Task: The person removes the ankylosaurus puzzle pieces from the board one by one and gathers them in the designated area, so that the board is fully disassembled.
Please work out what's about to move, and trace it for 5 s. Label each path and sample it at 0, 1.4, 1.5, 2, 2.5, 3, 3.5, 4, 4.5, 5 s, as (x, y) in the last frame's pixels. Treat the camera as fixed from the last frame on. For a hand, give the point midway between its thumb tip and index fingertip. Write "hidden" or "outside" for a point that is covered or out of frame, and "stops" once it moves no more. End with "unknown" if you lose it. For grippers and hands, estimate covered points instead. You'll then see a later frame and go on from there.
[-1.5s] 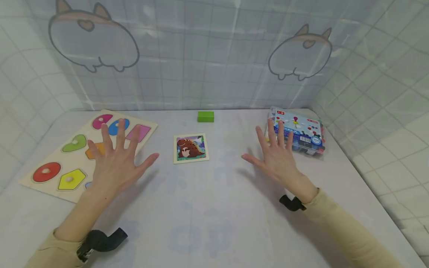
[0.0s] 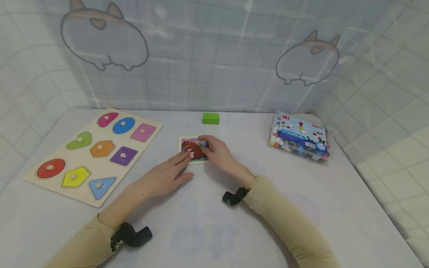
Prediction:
purple and red-brown corner jigsaw piece: (186, 143) (186, 143) (186, 143) (185, 144) (186, 144) (187, 143) (188, 143) (190, 141) (199, 138) (218, 140)
right hand: (195, 142) (180, 144) (180, 144) (180, 144) (180, 143) (178, 142) (181, 141) (184, 137) (194, 134) (214, 134)

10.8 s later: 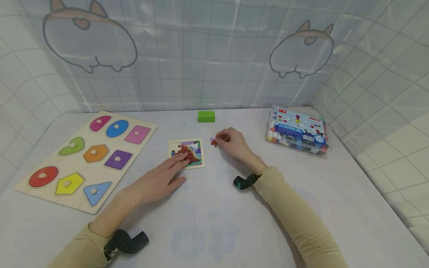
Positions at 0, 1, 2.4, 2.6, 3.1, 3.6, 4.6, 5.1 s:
right hand: (211, 139) (190, 136) (178, 145) stops

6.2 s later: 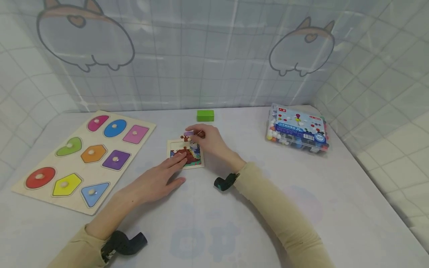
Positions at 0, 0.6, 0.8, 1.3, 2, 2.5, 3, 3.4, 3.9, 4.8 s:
purple and brown edge jigsaw piece: (188, 136) (222, 132) (227, 134) (226, 137) stops
right hand: (182, 134) (218, 129) (225, 131) (223, 134) (221, 137) stops

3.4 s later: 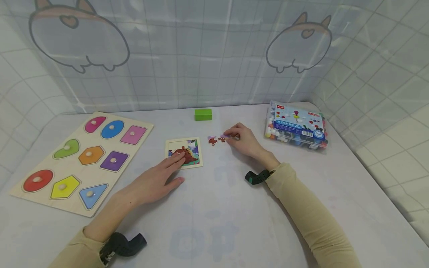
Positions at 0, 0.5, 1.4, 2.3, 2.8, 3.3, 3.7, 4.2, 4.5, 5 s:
right hand: (220, 137) (220, 137) (220, 137) (221, 136) (220, 136) (216, 130) (187, 132) (181, 144) stops

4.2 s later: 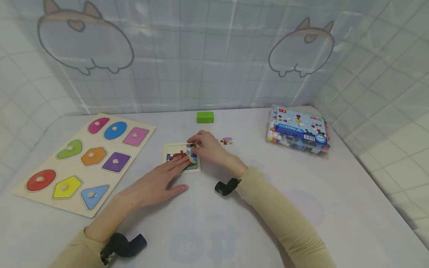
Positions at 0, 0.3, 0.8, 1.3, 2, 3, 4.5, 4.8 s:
green and pale blue corner jigsaw piece: (192, 148) (192, 148) (192, 148) (193, 148) (192, 148) (191, 147) (211, 138) (229, 136)
right hand: (182, 146) (183, 149) (183, 149) (183, 149) (183, 149) (183, 148) (202, 137) (223, 134)

